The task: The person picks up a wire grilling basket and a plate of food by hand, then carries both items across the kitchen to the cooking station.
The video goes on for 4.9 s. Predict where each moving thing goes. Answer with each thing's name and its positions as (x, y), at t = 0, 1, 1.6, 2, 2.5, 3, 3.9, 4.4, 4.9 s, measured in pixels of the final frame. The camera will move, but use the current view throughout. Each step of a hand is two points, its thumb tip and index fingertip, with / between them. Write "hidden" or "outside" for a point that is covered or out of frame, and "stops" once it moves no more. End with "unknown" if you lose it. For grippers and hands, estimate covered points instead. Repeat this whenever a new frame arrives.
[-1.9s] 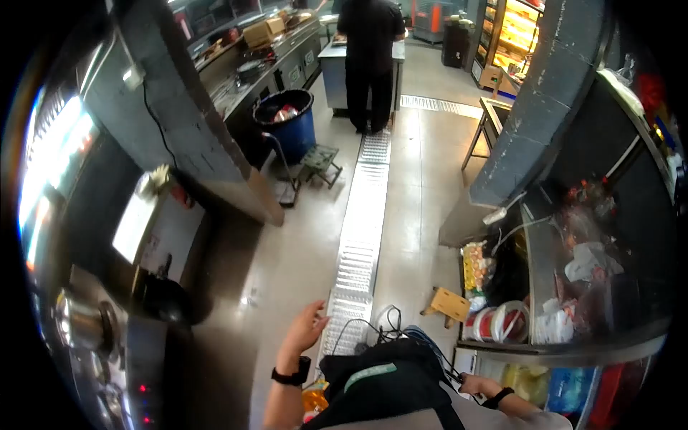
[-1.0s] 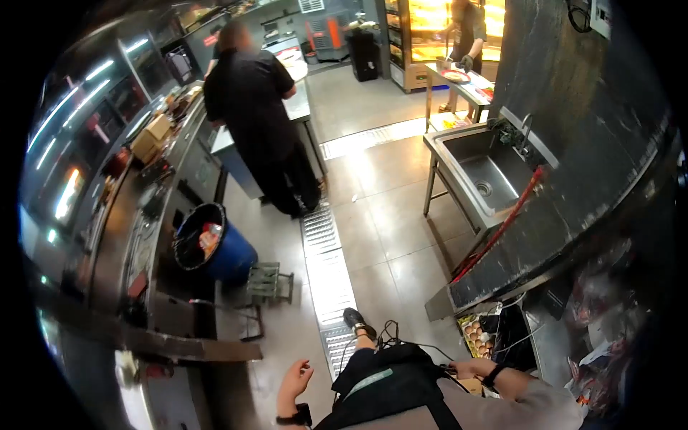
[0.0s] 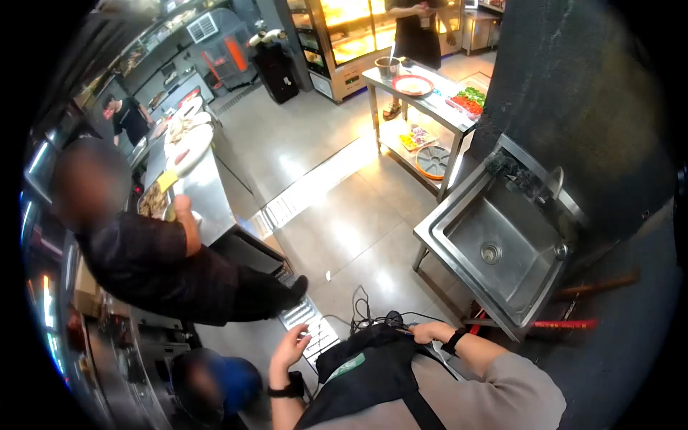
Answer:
left hand: (310, 337)/(306, 326) (289, 197)/(289, 197) (300, 119)/(298, 122) (282, 92)/(281, 94) (313, 60)/(313, 61) (343, 39)/(344, 41) (405, 24)/(405, 26) (428, 22)/(427, 24) (462, 19)/(461, 21)
right hand: (417, 339)/(410, 333) (391, 211)/(392, 211) (368, 119)/(366, 124) (352, 92)/(353, 94) (354, 76)/(356, 78) (377, 51)/(379, 53) (423, 61)/(423, 62) (460, 45)/(459, 45) (472, 52)/(471, 53)

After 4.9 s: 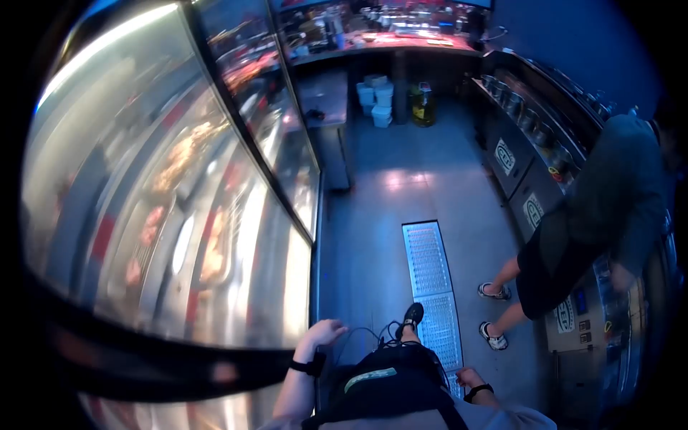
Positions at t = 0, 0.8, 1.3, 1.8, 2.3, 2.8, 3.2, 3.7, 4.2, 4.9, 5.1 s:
left hand: (346, 328)/(341, 332) (357, 236)/(360, 239) (368, 132)/(369, 135) (379, 100)/(379, 104) (402, 49)/(405, 48) (409, 43)/(415, 42) (415, 39)/(420, 39) (415, 39)/(420, 38) (412, 45)/(416, 45) (403, 60)/(402, 59) (409, 66)/(408, 64)
right hand: (456, 375)/(455, 378) (456, 193)/(456, 197) (453, 185)/(452, 187) (449, 112)/(448, 114) (411, 52)/(409, 52) (416, 45)/(416, 45) (421, 39)/(420, 40) (422, 40)/(421, 40) (417, 44)/(419, 45) (403, 61)/(408, 63) (409, 67)/(412, 68)

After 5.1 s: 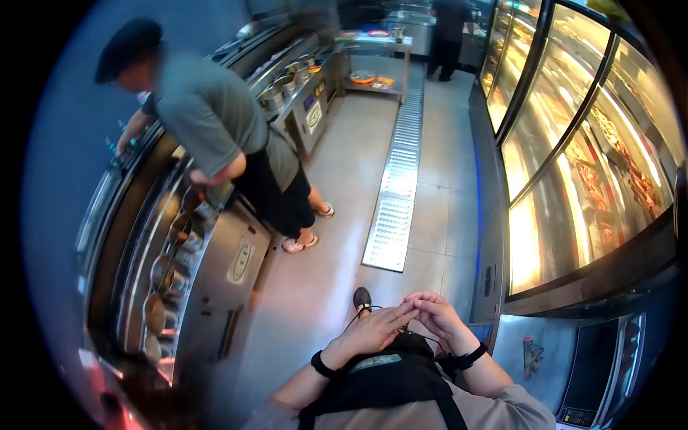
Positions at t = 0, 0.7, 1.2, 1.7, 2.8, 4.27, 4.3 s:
left hand: (396, 333)/(415, 311) (442, 169)/(460, 156) (478, 104)/(487, 95) (461, 64)/(467, 58) (465, 38)/(468, 37) (444, 18)/(444, 16) (443, 18)/(443, 15)
right hand: (417, 301)/(406, 299) (460, 156)/(457, 154) (485, 99)/(482, 98) (466, 62)/(464, 62) (467, 40)/(465, 40) (444, 19)/(443, 20) (442, 19)/(442, 19)

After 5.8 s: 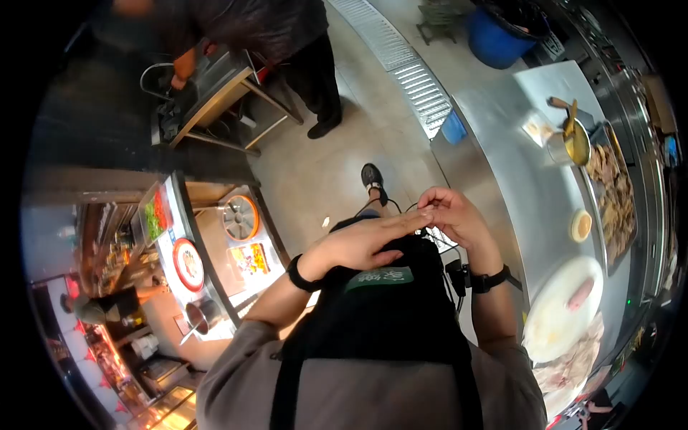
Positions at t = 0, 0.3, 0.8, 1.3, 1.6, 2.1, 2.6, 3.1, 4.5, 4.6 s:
left hand: (398, 255)/(431, 218) (353, 82)/(371, 43) outside outside outside outside outside outside outside outside
right hand: (427, 213)/(422, 206) (379, 56)/(374, 53) outside outside outside outside outside outside outside outside

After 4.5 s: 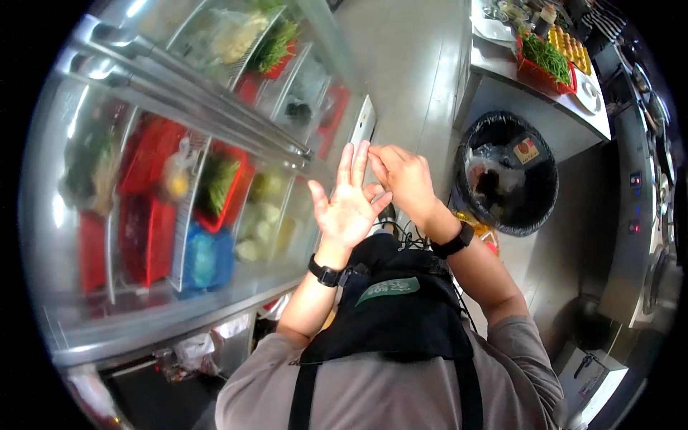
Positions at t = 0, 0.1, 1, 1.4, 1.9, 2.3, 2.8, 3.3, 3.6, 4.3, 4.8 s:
left hand: (307, 181)/(351, 144) (316, 136)/(357, 109) outside outside outside outside outside outside outside outside outside
right hand: (373, 159)/(377, 157) (376, 123)/(382, 124) outside outside outside outside outside outside outside outside outside

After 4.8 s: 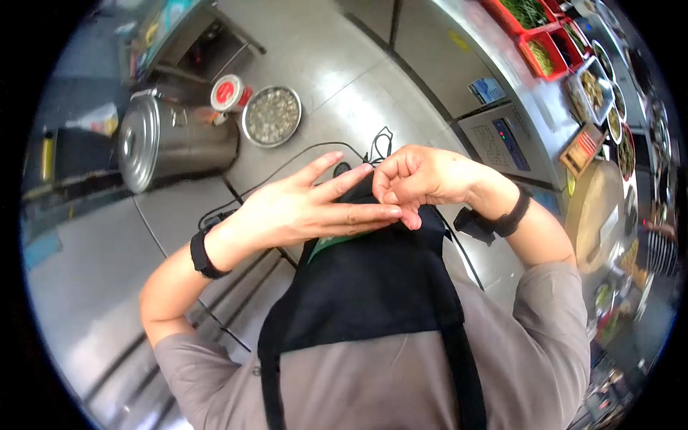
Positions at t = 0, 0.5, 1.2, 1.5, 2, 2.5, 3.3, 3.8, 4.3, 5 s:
left hand: (333, 216)/(381, 221) (288, 170)/(329, 190) (270, 186)/(307, 213) (262, 183)/(296, 207) (251, 171)/(274, 171) (283, 171)/(291, 158) (302, 151)/(310, 140) (332, 88)/(383, 65) (547, 204)/(553, 216) (594, 325)/(584, 332)
right hand: (386, 200)/(383, 205) (341, 170)/(332, 173) (323, 197)/(322, 202) (305, 194)/(309, 199) (298, 177)/(299, 164) (285, 182)/(301, 105) (276, 180)/(301, 99) (381, 158)/(398, 151) (522, 273)/(518, 269) (553, 341)/(569, 335)

